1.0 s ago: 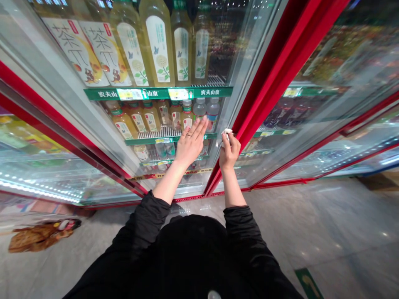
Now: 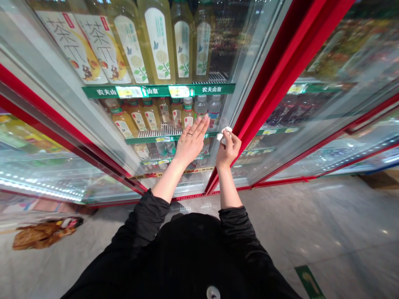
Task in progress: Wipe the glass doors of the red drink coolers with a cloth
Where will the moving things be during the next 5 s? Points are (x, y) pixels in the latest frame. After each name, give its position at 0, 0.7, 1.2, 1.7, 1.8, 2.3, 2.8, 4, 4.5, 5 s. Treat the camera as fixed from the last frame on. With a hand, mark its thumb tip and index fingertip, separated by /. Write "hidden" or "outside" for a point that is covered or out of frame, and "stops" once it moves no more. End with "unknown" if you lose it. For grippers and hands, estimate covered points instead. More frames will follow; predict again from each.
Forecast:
small white cloth: (224, 134) (215, 145) (217, 142) (223, 137) (220, 133) (214, 139) (215, 134) (200, 143) (195, 139) (186, 144)
left hand: (200, 139)/(209, 119) (200, 140)/(208, 119) (199, 140)/(208, 120) (195, 143)/(204, 124) (192, 145)/(201, 127) (181, 147)/(190, 131) (182, 147)/(189, 131) (157, 154)/(157, 136) (149, 156)/(148, 136) (144, 155)/(141, 135)
right hand: (224, 139)/(221, 133) (218, 147)/(215, 142) (220, 145)/(217, 139) (223, 140)/(221, 134) (221, 138)/(218, 131) (214, 143)/(212, 139) (216, 139)/(213, 133) (202, 148)/(200, 142) (195, 144)/(194, 137) (188, 149)/(185, 142)

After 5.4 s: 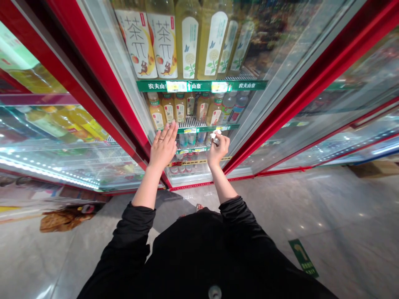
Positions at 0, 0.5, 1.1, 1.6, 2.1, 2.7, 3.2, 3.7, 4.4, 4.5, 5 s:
small white cloth: (216, 134) (207, 137) (190, 134) (181, 137) (168, 138) (167, 133) (159, 139) (158, 136) (155, 140) (153, 138) (153, 137)
left hand: (174, 143)/(176, 124) (172, 142)/(175, 124) (159, 141)/(159, 122) (156, 144)/(156, 126) (152, 144)/(147, 126) (152, 145)/(147, 127) (150, 148)/(147, 128) (145, 150)/(141, 127) (142, 142)/(141, 127) (144, 141)/(141, 127) (146, 144)/(144, 136)
right hand: (215, 140)/(213, 133) (207, 141)/(205, 136) (193, 139)/(188, 134) (185, 141)/(179, 136) (175, 143)/(166, 137) (171, 137)/(162, 133) (158, 140)/(151, 136) (154, 144)/(149, 145) (158, 144)/(146, 142) (156, 145)/(146, 143) (151, 140)/(147, 137)

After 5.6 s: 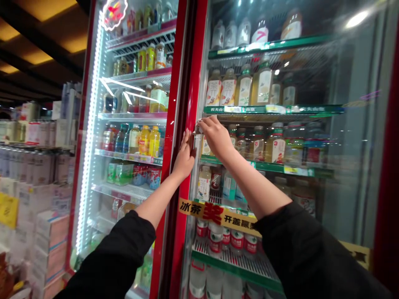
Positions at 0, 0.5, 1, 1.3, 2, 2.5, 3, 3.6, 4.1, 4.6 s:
small white cloth: (199, 127) (207, 132) (201, 126) (201, 127) (212, 128) (212, 126) (218, 124) (237, 126) (244, 131) (246, 135)
left hand: (193, 148)/(193, 129) (191, 147)/(194, 130) (195, 150)/(193, 132) (192, 150)/(192, 131) (196, 136)/(202, 118) (198, 142)/(201, 123) (199, 150)/(204, 132) (200, 151)/(206, 134) (207, 155)/(215, 139) (209, 157)/(216, 139)
right hand: (201, 129)/(196, 130) (205, 137)/(199, 137) (199, 133)/(193, 133) (199, 131)/(193, 132) (211, 129)/(203, 128) (213, 132)/(206, 130) (218, 135)/(207, 131) (238, 136)/(227, 127) (250, 137)/(235, 129) (247, 145)/(233, 133)

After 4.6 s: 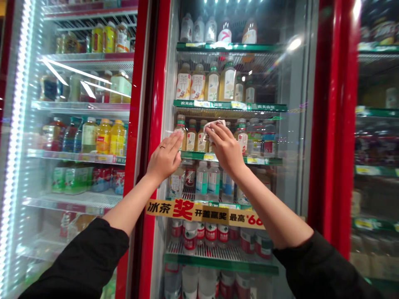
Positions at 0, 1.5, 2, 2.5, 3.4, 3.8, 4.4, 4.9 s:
small white cloth: (213, 128) (230, 122) (237, 121) (247, 126) (270, 124) (286, 131) (305, 125) (304, 133)
left hand: (178, 152)/(184, 132) (212, 141)/(221, 118) (217, 139)/(224, 116) (217, 140)/(224, 118) (247, 149)/(254, 127) stops
right hand: (214, 138)/(201, 126) (233, 138)/(218, 122) (241, 136)/(227, 121) (253, 141)/(236, 127) (272, 140)/(257, 123) (285, 147)/(273, 126) (308, 139)/(296, 119) (304, 147)/(299, 123)

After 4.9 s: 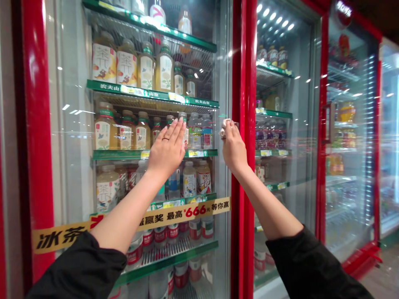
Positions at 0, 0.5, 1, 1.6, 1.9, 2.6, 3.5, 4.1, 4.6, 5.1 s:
small white cloth: (227, 128) (226, 135) (226, 141) (221, 139) (222, 139) (201, 135) (198, 144) (187, 135) (181, 137) (181, 135)
left hand: (182, 144)/(186, 119) (183, 144)/(187, 121) (182, 145)/(186, 120) (182, 145)/(187, 121) (182, 146)/(186, 122) (181, 145)/(186, 121) (168, 163)/(168, 141) (167, 163)/(166, 142) (166, 164)/(165, 142) (153, 170)/(159, 145)
right hand: (227, 139)/(224, 119) (227, 146)/(225, 126) (227, 151)/(224, 131) (219, 150)/(213, 130) (220, 151)/(217, 131) (203, 152)/(190, 133) (199, 158)/(189, 138) (192, 152)/(177, 132) (185, 156)/(170, 133) (185, 155)/(169, 133)

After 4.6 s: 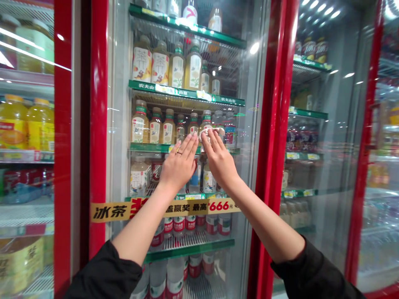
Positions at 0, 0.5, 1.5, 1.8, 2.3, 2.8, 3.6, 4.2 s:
small white cloth: (211, 134) (210, 132) (194, 132) (194, 126) (178, 119) (170, 115) (150, 121) (128, 107)
left hand: (194, 158)/(198, 137) (183, 163)/(192, 140) (159, 157)/(162, 134) (158, 157)/(159, 135) (157, 158)/(156, 137) (148, 155)/(139, 131) (137, 156)/(132, 131) (114, 158)/(104, 130)
right hand: (212, 151)/(200, 129) (213, 151)/(199, 129) (193, 150)/(183, 129) (194, 145)/(184, 124) (180, 139)/(165, 119) (173, 137)/(158, 115) (154, 142)/(139, 124) (133, 127)/(119, 111)

